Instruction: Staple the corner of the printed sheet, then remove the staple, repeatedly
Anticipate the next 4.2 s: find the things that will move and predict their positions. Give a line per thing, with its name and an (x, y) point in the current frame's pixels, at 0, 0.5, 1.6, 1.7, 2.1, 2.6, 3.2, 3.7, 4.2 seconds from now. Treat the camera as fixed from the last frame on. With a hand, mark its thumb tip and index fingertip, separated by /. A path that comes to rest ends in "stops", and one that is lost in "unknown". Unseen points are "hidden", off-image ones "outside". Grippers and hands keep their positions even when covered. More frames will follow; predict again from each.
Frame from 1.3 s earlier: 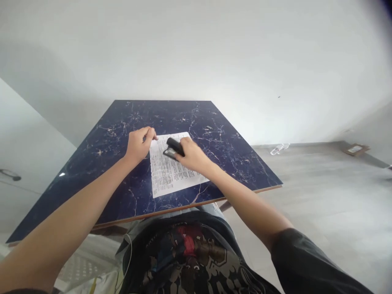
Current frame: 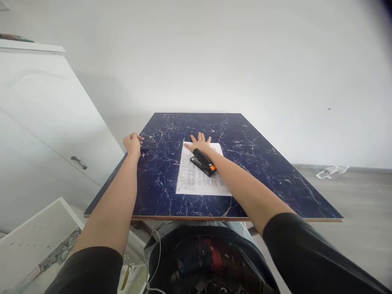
black stapler with orange button: (203, 163) (170, 162) (213, 163) (211, 154) (212, 153) (212, 152) (200, 148) (207, 150) (210, 151)
printed white paper sheet: (202, 169) (170, 170) (215, 178) stops
left hand: (136, 135)/(141, 138) (136, 137)/(140, 138) (194, 158)/(196, 152) (193, 156)/(196, 151) (192, 164)/(195, 148) (192, 165)/(195, 147) (186, 140)/(190, 144) (177, 136)/(179, 132) (208, 147)/(206, 141)
right hand: (184, 144)/(192, 136) (159, 151)/(153, 144) (214, 167)/(210, 160) (215, 157)/(208, 152) (218, 149)/(210, 147) (221, 148)/(213, 146) (207, 149)/(195, 150) (210, 155)/(209, 150) (203, 148)/(195, 148)

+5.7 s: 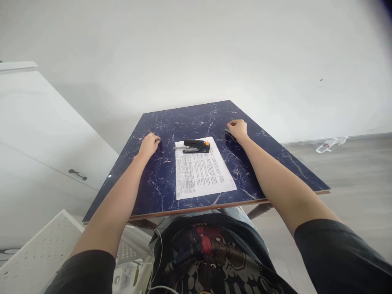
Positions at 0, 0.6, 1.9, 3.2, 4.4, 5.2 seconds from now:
black stapler with orange button: (196, 146) (196, 146) (196, 146) (196, 139) (230, 170) (227, 170)
printed white paper sheet: (202, 168) (202, 168) (202, 168) (202, 168) (187, 160) (187, 161)
left hand: (158, 142)/(162, 141) (180, 147)/(178, 144) (181, 150)/(183, 149) (184, 144)/(184, 141) (171, 143)/(169, 138) (173, 143)/(171, 139)
right hand: (229, 126)/(227, 127) (227, 126)/(224, 127) (224, 127)/(221, 128) (195, 142)/(196, 140) (218, 158)/(218, 161) (207, 156)/(213, 168)

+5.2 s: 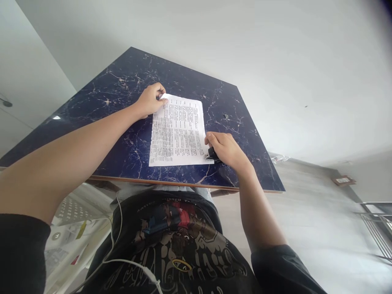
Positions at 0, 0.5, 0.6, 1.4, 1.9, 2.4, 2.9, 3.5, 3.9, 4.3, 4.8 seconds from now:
black stapler with orange button: (217, 154) (216, 155) (216, 156) (219, 154) (233, 158) (195, 131) (209, 139) (228, 144) (168, 124) (150, 121) (185, 130)
printed white paper sheet: (179, 131) (179, 131) (179, 131) (178, 129) (180, 132) (179, 140) (210, 151) (227, 152) (165, 134) (150, 133) (188, 141)
left hand: (166, 104)/(165, 97) (167, 104)/(165, 96) (167, 104)/(165, 96) (166, 103)/(165, 97) (165, 103)/(164, 96) (166, 108)/(165, 99) (163, 99)/(161, 97) (148, 83)/(152, 86) (115, 67)/(111, 66) (116, 67)/(114, 67) (168, 115)/(171, 111)
right hand: (208, 132)/(208, 147) (205, 136)/(209, 151) (207, 136)/(209, 151) (201, 142)/(204, 152) (238, 136)/(234, 148) (191, 130)/(194, 130) (208, 141)/(209, 137) (209, 118)/(215, 112) (153, 99)/(162, 92) (140, 109)/(132, 100) (184, 109)/(179, 111)

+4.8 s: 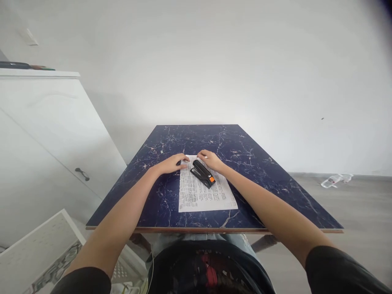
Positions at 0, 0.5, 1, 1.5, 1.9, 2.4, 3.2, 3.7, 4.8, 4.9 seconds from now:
black stapler with orange button: (203, 173) (200, 164) (202, 165) (202, 165) (196, 158) (200, 152) (201, 162) (203, 162) (200, 162) (200, 162)
left hand: (187, 165)/(189, 161) (189, 173)/(191, 156) (188, 173)/(191, 158) (188, 173)/(190, 160) (183, 145)/(186, 149) (177, 150)/(177, 149) (194, 156)/(194, 149) (195, 153)/(194, 147) (167, 156)/(168, 152) (168, 156)/(170, 151)
right hand: (198, 158)/(195, 159) (203, 166)/(197, 161) (214, 166)/(206, 164) (209, 166)/(203, 163) (201, 160)/(198, 159) (203, 157)/(203, 157) (195, 160)/(193, 160) (201, 152)/(199, 154) (221, 148)/(219, 150) (219, 150)/(216, 152)

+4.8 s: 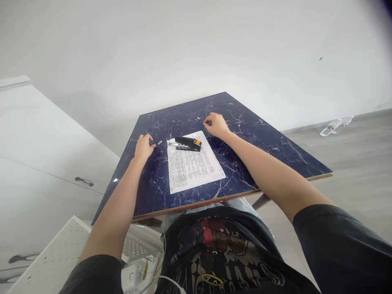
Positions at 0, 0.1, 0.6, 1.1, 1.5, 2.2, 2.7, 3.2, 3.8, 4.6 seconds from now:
small silver strip of staples: (160, 142) (160, 142) (163, 143) (169, 137) (171, 139) hidden hidden hidden hidden hidden
left hand: (155, 146)/(155, 141) (156, 146)/(156, 140) (163, 145)/(161, 145) (172, 139)/(167, 139) (172, 139)/(169, 139) (174, 145)/(174, 144) stops
right hand: (206, 124)/(204, 126) (204, 126)/(202, 129) (201, 132)/(199, 134) (187, 138)/(187, 137) (185, 148)/(188, 145) stops

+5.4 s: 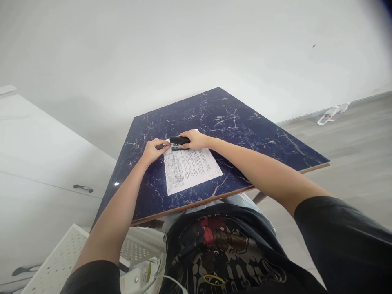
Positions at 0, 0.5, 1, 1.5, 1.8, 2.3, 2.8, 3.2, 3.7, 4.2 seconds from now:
black stapler with orange button: (181, 143) (182, 146) (186, 140) (234, 158) (225, 164) (220, 166) (221, 164) (231, 163) (244, 161) (183, 151)
left hand: (170, 147)/(170, 146) (170, 150)/(168, 145) (170, 144)/(169, 142) (197, 161)/(205, 152) (201, 168)/(210, 160) (201, 167)/(212, 163) (201, 167)/(212, 164) (201, 167)/(211, 165) (200, 167)/(211, 162) (159, 135)/(164, 138)
right hand: (182, 147)/(183, 144) (183, 147)/(182, 145) (187, 142)/(188, 140) (233, 161)/(232, 159) (223, 170)/(220, 167) (204, 150)/(207, 158) (208, 150)/(209, 159) (207, 155)/(209, 156) (243, 167)/(248, 162) (186, 155)/(187, 151)

